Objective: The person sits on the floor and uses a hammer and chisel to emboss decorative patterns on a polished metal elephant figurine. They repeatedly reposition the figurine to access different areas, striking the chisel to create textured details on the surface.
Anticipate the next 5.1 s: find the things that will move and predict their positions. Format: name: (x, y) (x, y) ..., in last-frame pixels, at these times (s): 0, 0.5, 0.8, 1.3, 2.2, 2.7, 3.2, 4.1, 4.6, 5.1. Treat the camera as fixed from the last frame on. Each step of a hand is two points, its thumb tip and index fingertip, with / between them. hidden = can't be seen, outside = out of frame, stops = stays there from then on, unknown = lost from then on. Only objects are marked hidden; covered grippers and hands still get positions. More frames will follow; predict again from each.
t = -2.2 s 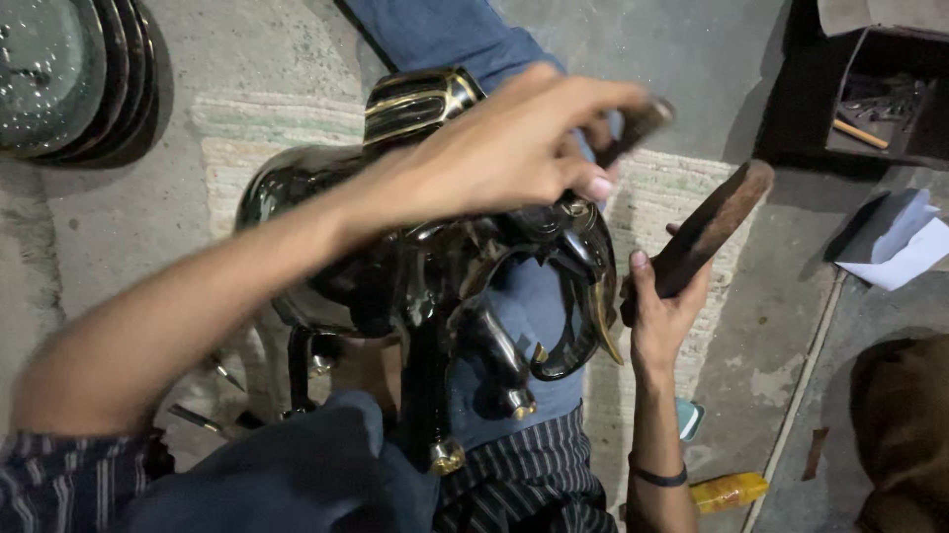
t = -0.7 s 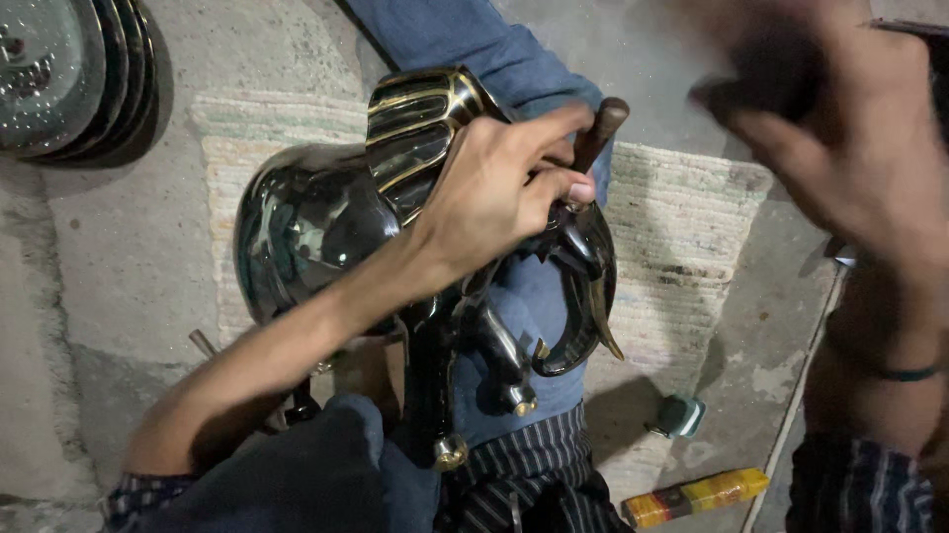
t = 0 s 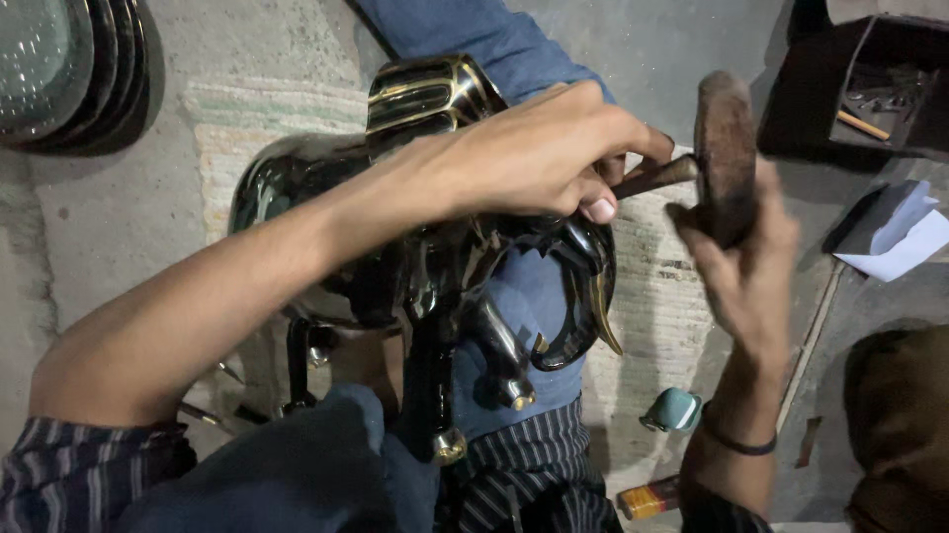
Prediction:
small metal chisel: (649, 179) (649, 216) (648, 226) (647, 211) (603, 132) (568, 110) (573, 112) (643, 151) (646, 177) (644, 190)
flat wooden mallet stick: (725, 160) (749, 228) (779, 237) (798, 233) (801, 50) (768, 42) (654, 45) (751, 125) (768, 174) (808, 186)
left hand: (624, 207)/(687, 147) (620, 247)/(717, 214) (609, 245)/(705, 227) (618, 236)/(715, 200) (581, 164)/(612, 102) (571, 150)/(565, 89) (574, 152)/(566, 97) (639, 189)/(714, 99) (629, 215)/(710, 160) (625, 223)/(689, 176)
right hand: (692, 215)/(743, 166) (664, 246)/(708, 220) (693, 248)/(764, 233) (696, 248)/(768, 220) (734, 153)/(733, 72) (695, 106)/(740, 35) (706, 81)/(725, 18) (696, 188)/(747, 142) (675, 204)/(708, 187) (706, 195)/(799, 156)

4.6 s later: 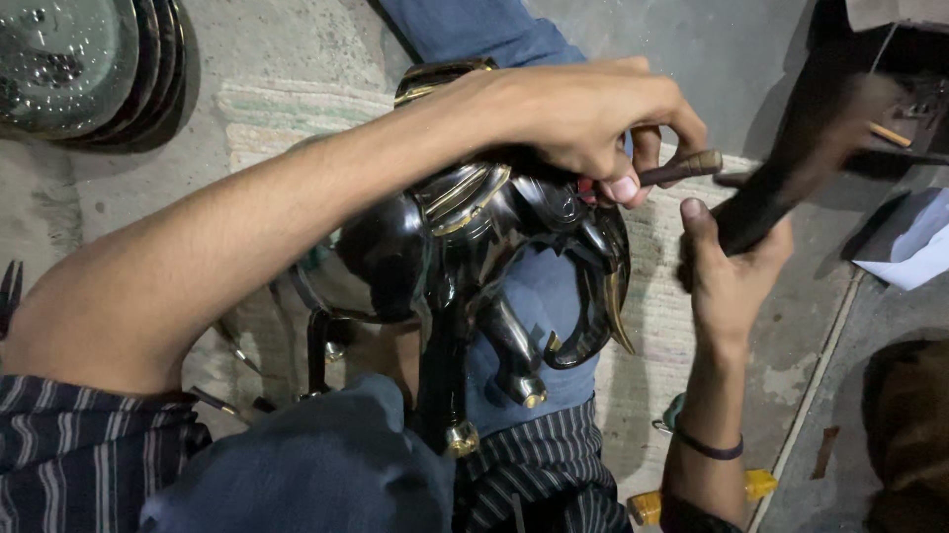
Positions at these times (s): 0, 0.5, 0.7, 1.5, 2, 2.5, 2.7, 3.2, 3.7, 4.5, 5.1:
small metal chisel: (664, 173) (662, 187) (662, 178) (627, 123) (575, 117) (565, 119) (565, 117) (563, 117) (582, 114) (652, 160) (660, 132)
flat wooden mallet stick: (786, 175) (826, 186) (813, 181) (762, 58) (746, 41) (778, 38) (737, 31) (638, 13) (623, 37) (769, 193) (780, 205)
left hand: (647, 210)/(728, 158) (643, 218)/(707, 174) (650, 209)/(733, 151) (618, 151)/(662, 74) (600, 148)/(584, 83) (583, 151)/(562, 110) (578, 152)/(561, 108) (580, 152)/(564, 113) (590, 142)/(587, 90) (627, 191)/(700, 125) (625, 156)/(690, 75)
right hand: (692, 204)/(725, 187) (723, 195)/(817, 157) (722, 191)/(805, 147) (725, 109)/(779, 61) (694, 104)/(730, 19) (727, 71)/(760, 27) (757, 43)/outside (698, 50)/(707, 23) (689, 51)/(707, 23) (683, 218)/(726, 204) (689, 244)/(718, 220)

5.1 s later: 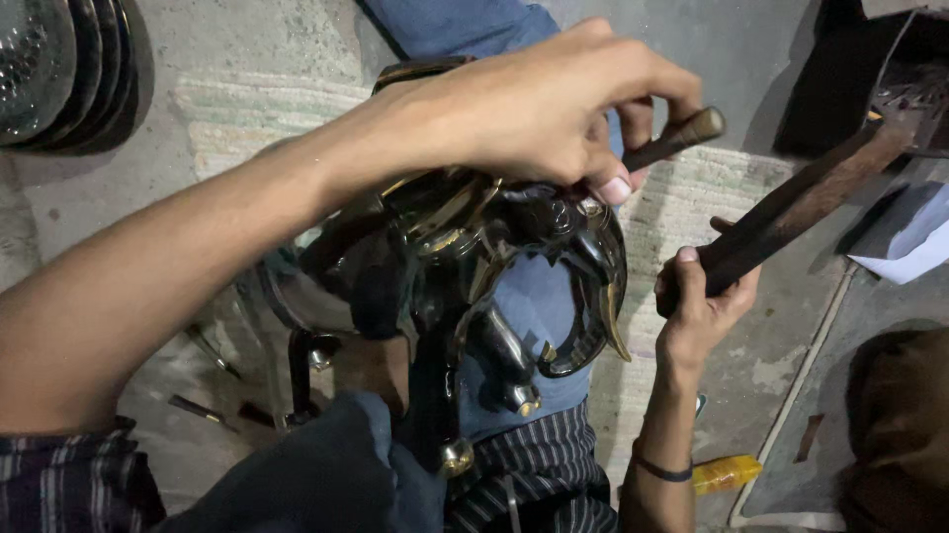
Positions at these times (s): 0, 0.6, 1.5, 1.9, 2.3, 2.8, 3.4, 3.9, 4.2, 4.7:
small metal chisel: (664, 145) (667, 213) (662, 259) (661, 237) (655, 250) (648, 263) (652, 264) (650, 263) (657, 233) (650, 181)
flat wooden mallet stick: (783, 212) (777, 239) (755, 267) (736, 243) (737, 254) (753, 282) (753, 261) (715, 284) (801, 259) (766, 117)
left hand: (626, 170)/(698, 82) (639, 248)/(728, 186) (624, 280)/(730, 248) (626, 266)/(731, 214) (618, 271)/(703, 239) (614, 285)/(698, 259) (612, 276)/(687, 262) (611, 276)/(677, 263) (623, 259)/(707, 220) (627, 208)/(688, 144)
right hand: (687, 250)/(718, 225) (682, 272)/(700, 255) (679, 275)/(738, 264) (665, 272)/(730, 247) (661, 275)/(725, 260) (656, 287)/(698, 279) (667, 283)/(740, 269) (673, 295)/(719, 289) (675, 272)/(737, 252) (725, 197)/(793, 117)

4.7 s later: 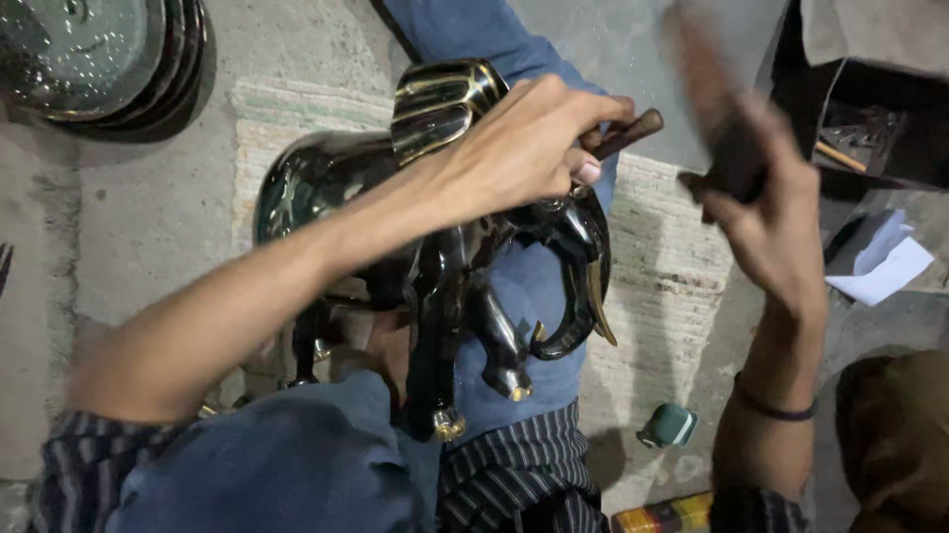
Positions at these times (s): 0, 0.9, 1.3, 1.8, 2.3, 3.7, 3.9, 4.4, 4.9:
small metal chisel: (620, 139) (567, 110) (549, 114) (524, 110) (629, 140) (622, 194) (620, 208) stops
flat wooden mallet stick: (718, 107) (698, 23) (649, 54) (767, 37) (772, 176) (707, 206) (712, 217) (737, 227) (756, 230)
left hand: (602, 164)/(649, 107) (574, 139)/(579, 78) (557, 146)/(542, 110) (552, 136)/(546, 85) (616, 174)/(679, 111) (585, 217)/(663, 191) (582, 220)/(649, 210) (585, 205)/(660, 192) (585, 211)/(641, 206)
right hand: (691, 177)/(739, 106) (682, 99)/outside (687, 112)/(677, 4) (709, 104)/outside (687, 229)/(758, 182) (645, 279)/(772, 252) (643, 291)/(766, 260) (644, 286)/(739, 263) (645, 276)/(756, 254)

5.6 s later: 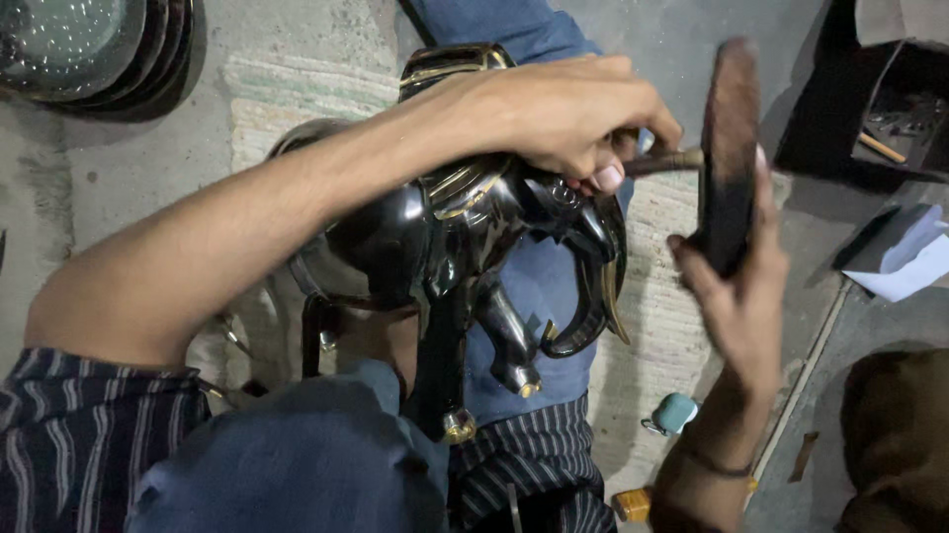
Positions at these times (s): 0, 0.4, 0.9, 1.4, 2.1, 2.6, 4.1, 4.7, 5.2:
small metal chisel: (652, 164) (644, 133) (611, 99) (579, 91) (646, 123) (648, 135) (648, 178) (642, 180) (640, 168)
flat wooden mallet stick: (728, 160) (818, 98) (788, 38) (646, 26) (832, 145) (806, 136) (789, 212) (819, 224) (804, 209)
left hand: (635, 192)/(711, 141) (641, 156)/(709, 75) (597, 138)/(633, 61) (582, 129)/(577, 73) (635, 163)/(708, 84) (614, 168)/(690, 100) (598, 195)/(672, 174) (604, 197)/(636, 198) (605, 188)/(683, 171)
right hand: (686, 240)/(780, 154) (721, 173)/(832, 58) (711, 125)/outside (719, 92)/outside (719, 219)/(855, 175) (707, 227)/(841, 179) (664, 274)/(795, 247) (703, 269)/(831, 253) (683, 261)/(821, 220)

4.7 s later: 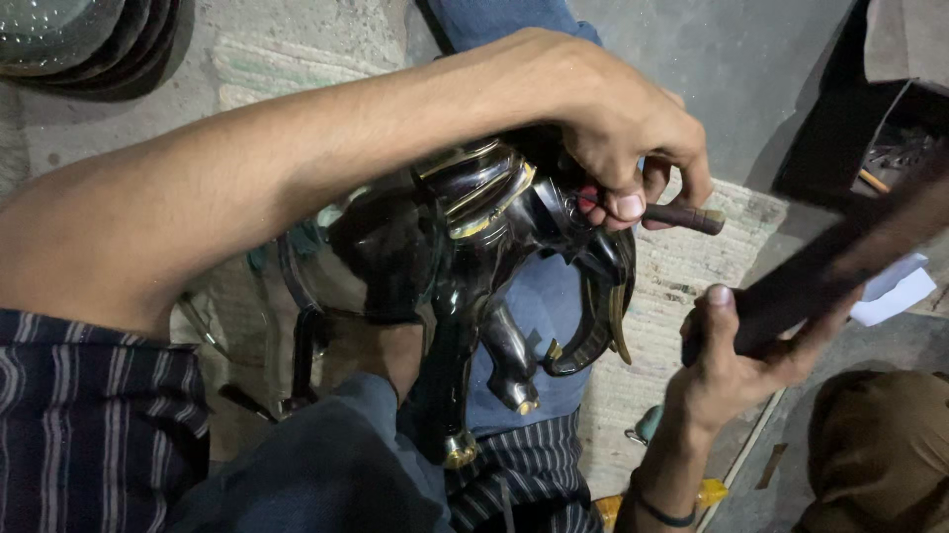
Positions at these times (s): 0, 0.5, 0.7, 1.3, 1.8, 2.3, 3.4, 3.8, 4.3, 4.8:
small metal chisel: (667, 215) (668, 203) (668, 192) (666, 136) (625, 103) (609, 102) (621, 116) (651, 124) stops
flat wooden mallet stick: (830, 266) (822, 254) (795, 235) (851, 178) (734, 75) (808, 81) (695, 44) (722, 73) (793, 83) (819, 82)
left hand: (628, 229)/(658, 231) (632, 222)/(710, 209) (635, 221)/(707, 202) (656, 168)/(732, 91) (616, 144)/(642, 76) (612, 150)/(607, 96) (622, 155)/(623, 99) (641, 158)/(674, 80) (636, 153)/(689, 69) (637, 158)/(681, 82)
right hand: (713, 301)/(838, 295) (695, 293)/(837, 265) (694, 288)/(843, 252) (762, 229)/(857, 149) (763, 157)/(788, 3) (746, 126)/outside (738, 97)/(766, 46) (732, 139)/(768, 89) (758, 125)/(809, 101) (728, 119)/(794, 50)

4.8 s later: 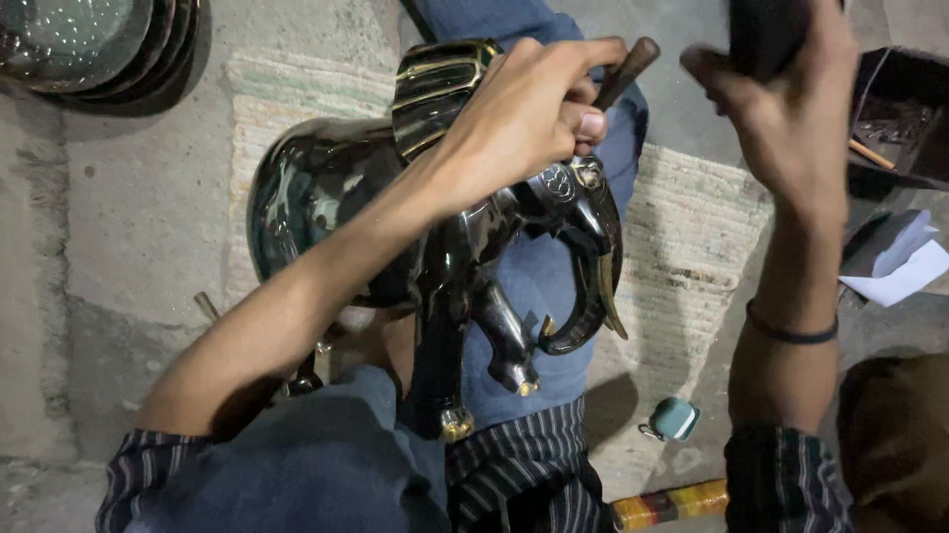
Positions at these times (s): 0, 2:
small metal chisel: (618, 80) (572, 67)
flat wooden mallet stick: (767, 30) (701, 25)
left hand: (604, 115)/(637, 39) (569, 105)/(563, 67)
right hand: (689, 75)/(740, 2) (668, 83)/(692, 25)

